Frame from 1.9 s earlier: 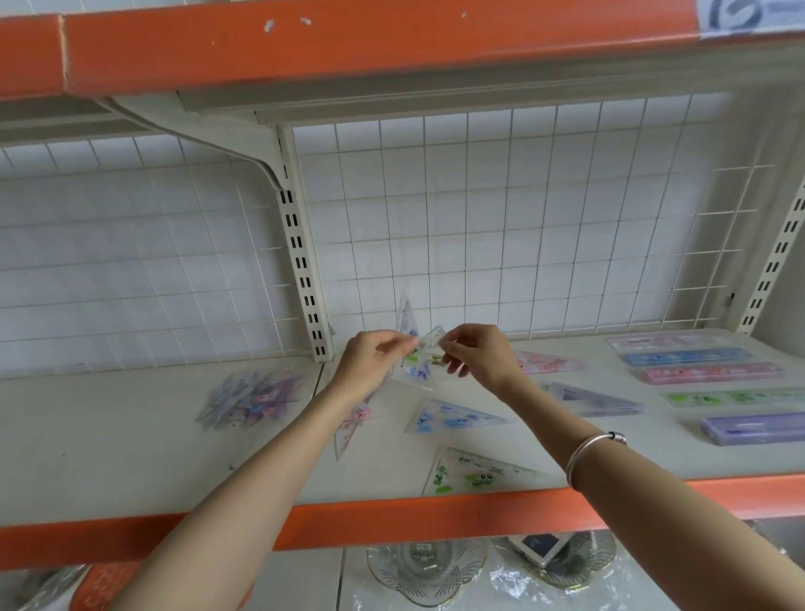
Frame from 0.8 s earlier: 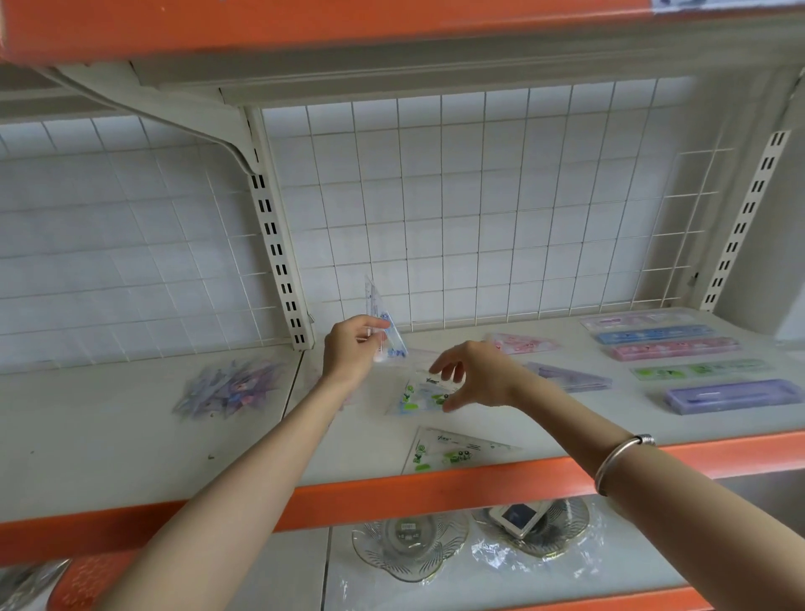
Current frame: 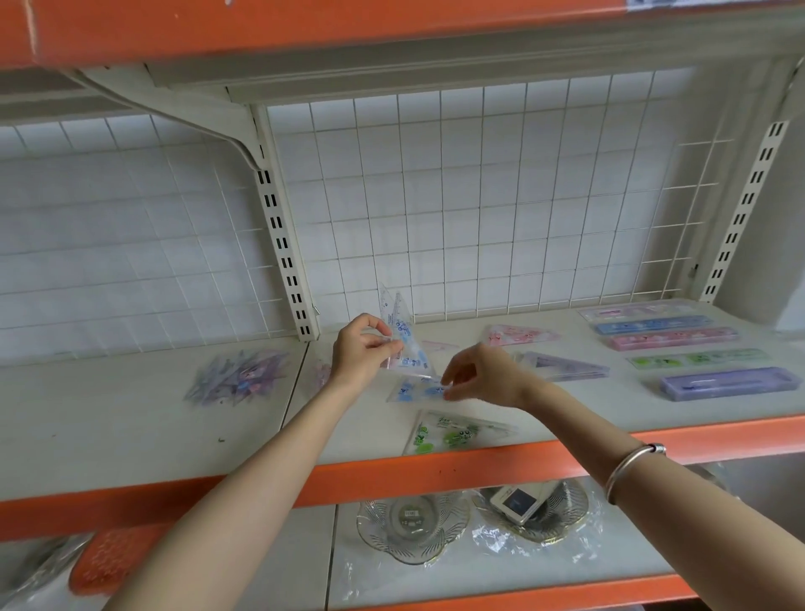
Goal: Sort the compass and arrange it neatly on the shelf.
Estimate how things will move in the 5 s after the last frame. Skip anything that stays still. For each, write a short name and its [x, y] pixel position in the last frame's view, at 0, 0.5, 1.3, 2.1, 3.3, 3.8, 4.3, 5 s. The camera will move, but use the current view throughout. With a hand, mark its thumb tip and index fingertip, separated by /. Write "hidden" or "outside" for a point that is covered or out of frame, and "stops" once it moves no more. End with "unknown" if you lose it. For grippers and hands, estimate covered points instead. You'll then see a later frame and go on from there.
blue-patterned clear set square: [405, 343] [413, 347] [438, 321] [482, 324] [445, 341] [429, 374] [424, 386] hidden
pale purple clear set square: hidden [411, 368] [454, 351] [545, 368] hidden hidden hidden hidden
left hand: [399, 346]/[387, 339] [406, 356]/[400, 344] [426, 322]/[429, 318] [473, 315]/[477, 307] [428, 328]/[444, 330] [404, 333]/[406, 328] [384, 338]/[384, 335] [339, 357]/[337, 349]
right hand: [445, 398]/[445, 387] [443, 349]/[417, 318] [481, 359]/[473, 340] [571, 377]/[569, 361] [467, 337]/[458, 318] [461, 373]/[457, 356] [465, 383]/[458, 375] [394, 370]/[391, 370]

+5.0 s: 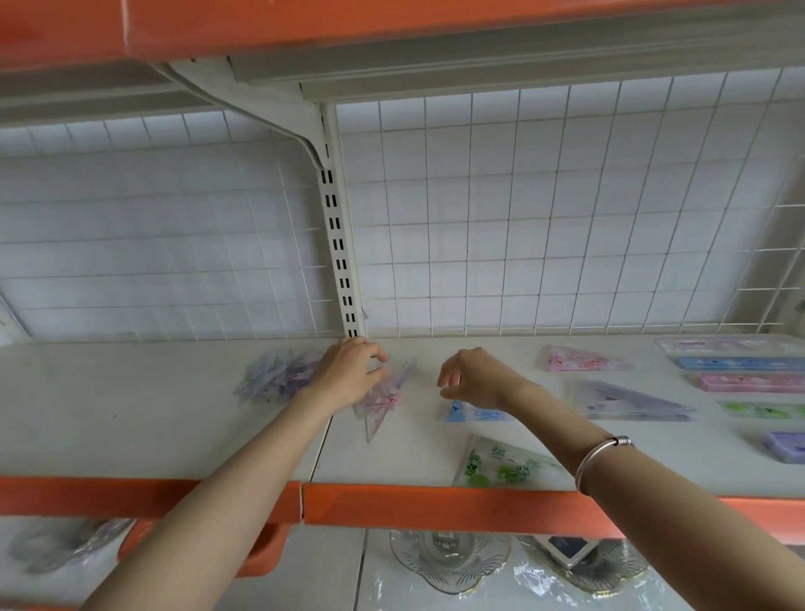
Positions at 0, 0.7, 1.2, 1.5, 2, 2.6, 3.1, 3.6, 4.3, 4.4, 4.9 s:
pale purple clear set square: hidden hidden hidden hidden [386, 377] [395, 359] [423, 342] [437, 334] stops
pink-patterned clear set square: [387, 394] [377, 383] [372, 382] [368, 381] [362, 372] [364, 361] [394, 356] [396, 337] [410, 338] stops
left hand: [387, 367]/[384, 357] [405, 404]/[378, 370] [387, 408]/[369, 369] [376, 409]/[365, 368] [360, 398]/[369, 356] [370, 393]/[369, 343] [399, 385]/[399, 350] [396, 366]/[390, 338] [413, 344]/[418, 337] [421, 340]/[423, 336] [417, 336]/[415, 337]
right hand: [443, 387]/[440, 387] [412, 392]/[400, 391] [413, 382]/[398, 364] [410, 370]/[406, 343] [406, 369]/[409, 338] [419, 357]/[419, 341] [443, 345]/[447, 338] [462, 337]/[468, 331] [452, 340]/[456, 333] [451, 338]/[454, 332] [450, 352]/[448, 317]

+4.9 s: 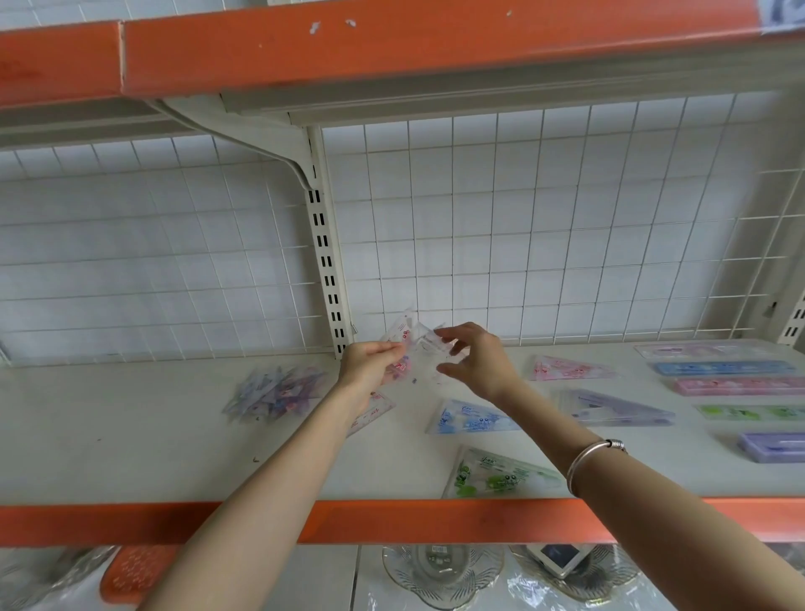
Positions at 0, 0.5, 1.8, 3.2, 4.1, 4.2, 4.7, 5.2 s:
pale purple clear set square: [429, 353] [472, 355] hidden hidden hidden hidden hidden hidden
pale purple clear set square: hidden hidden [549, 370] [554, 373] [606, 409] [605, 412] hidden hidden
pink-patterned clear set square: [401, 350] [427, 350] [527, 352] [528, 364] [552, 355] [552, 355] [548, 361] [538, 361]
left hand: [407, 350]/[405, 351] [422, 360]/[434, 352] [516, 364]/[529, 351] [508, 354]/[520, 345] [532, 351]/[533, 345] [532, 352]/[533, 345] [522, 352]/[526, 343] [496, 340]/[495, 335]
right hand: [439, 365]/[437, 331] [497, 373]/[489, 342] [600, 383]/[588, 365] [566, 382]/[561, 355] [648, 417]/[635, 395] [650, 418]/[634, 395] [580, 365]/[564, 328] [567, 359]/[557, 334]

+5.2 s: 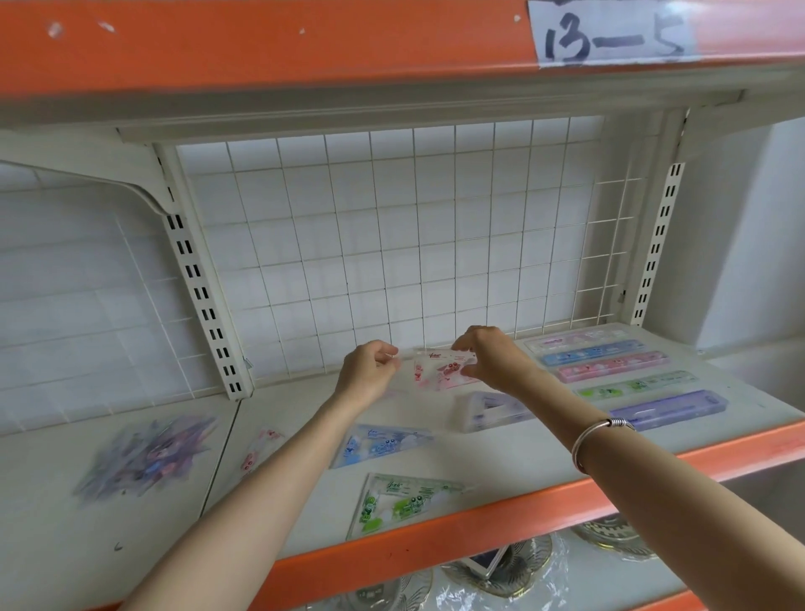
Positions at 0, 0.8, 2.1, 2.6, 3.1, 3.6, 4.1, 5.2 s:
pink-patterned clear set square: [438, 370] [457, 376] hidden hidden hidden hidden hidden hidden
pink-patterned clear set square: [259, 450] [259, 450] [259, 458] [268, 455] [274, 428] [312, 367] [357, 338] [444, 379]
left hand: [395, 356]/[394, 350] [386, 365]/[379, 355] [253, 462]/[237, 439] [237, 464]/[228, 457] [253, 467]/[237, 486] [286, 419]/[284, 420] [338, 397]/[326, 393] [352, 386]/[340, 376]
right hand: [463, 366]/[453, 342] [485, 369]/[475, 363] [279, 438]/[270, 424] [269, 453]/[265, 437] [276, 429]/[270, 419] [285, 388]/[317, 368] [369, 363]/[369, 321] [438, 367]/[425, 354]

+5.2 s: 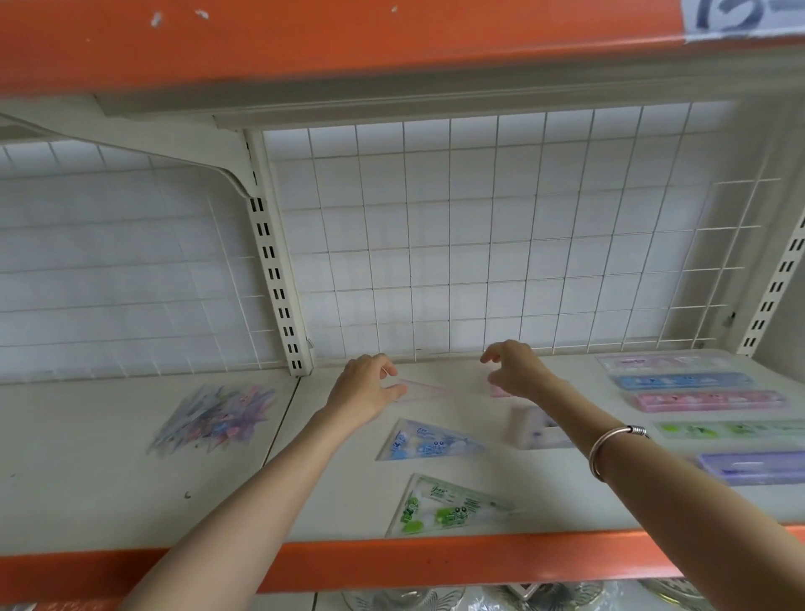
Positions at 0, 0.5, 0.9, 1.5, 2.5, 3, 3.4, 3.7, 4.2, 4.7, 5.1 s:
pile of pastel compasses: [215, 418] [215, 418] [199, 417] [230, 416] [212, 420] stops
stack of blue set squares: [423, 442] [423, 442] [423, 442] [423, 442] [423, 442] [419, 444] [427, 419] [431, 419] [427, 414] [424, 409] [421, 409]
left hand: [405, 382]/[394, 370] [278, 394]/[265, 380] [203, 446]/[190, 386] [228, 444]/[234, 384] [384, 432]/[387, 389] [416, 466]/[421, 417] [415, 420]/[428, 397] [414, 413]/[425, 404] [414, 411]/[422, 393] [415, 409]/[412, 409] [404, 400]/[403, 411]
right hand: [497, 374]/[484, 358] [337, 396]/[324, 375] [223, 421]/[243, 372] [222, 410]/[272, 377] [404, 407]/[411, 396] [432, 461]/[438, 431] [444, 425]/[439, 418] [443, 418]/[442, 420] [429, 407]/[434, 391] [438, 402]/[443, 403] [463, 410]/[450, 409]

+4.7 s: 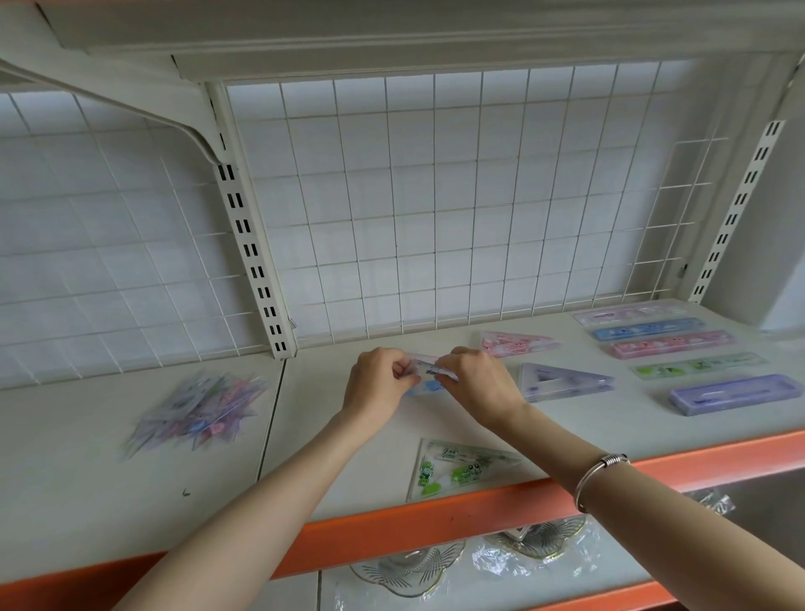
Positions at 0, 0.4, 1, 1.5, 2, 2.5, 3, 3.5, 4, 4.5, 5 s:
stack of blue set squares: [428, 375] [425, 376] [428, 376] [430, 378] [427, 379] [427, 387] [424, 398] [427, 402] [427, 404] [436, 403] [436, 403]
left hand: [416, 377]/[413, 378] [404, 369]/[403, 380] [408, 372]/[404, 349] [412, 375]/[402, 356] [407, 375]/[392, 349] [412, 412]/[395, 367] [404, 418]/[391, 373] [397, 417]/[390, 377] [397, 417]/[382, 369] [405, 419]/[394, 375] [446, 489]/[440, 437]
right hand: [439, 368]/[442, 369] [464, 373]/[450, 374] [476, 378]/[454, 352] [477, 433]/[463, 402] [468, 387]/[450, 377] [464, 393]/[449, 375] [466, 401]/[452, 389] [466, 401]/[449, 384] [463, 406]/[450, 384] [463, 399]/[453, 376] [489, 474]/[471, 447]

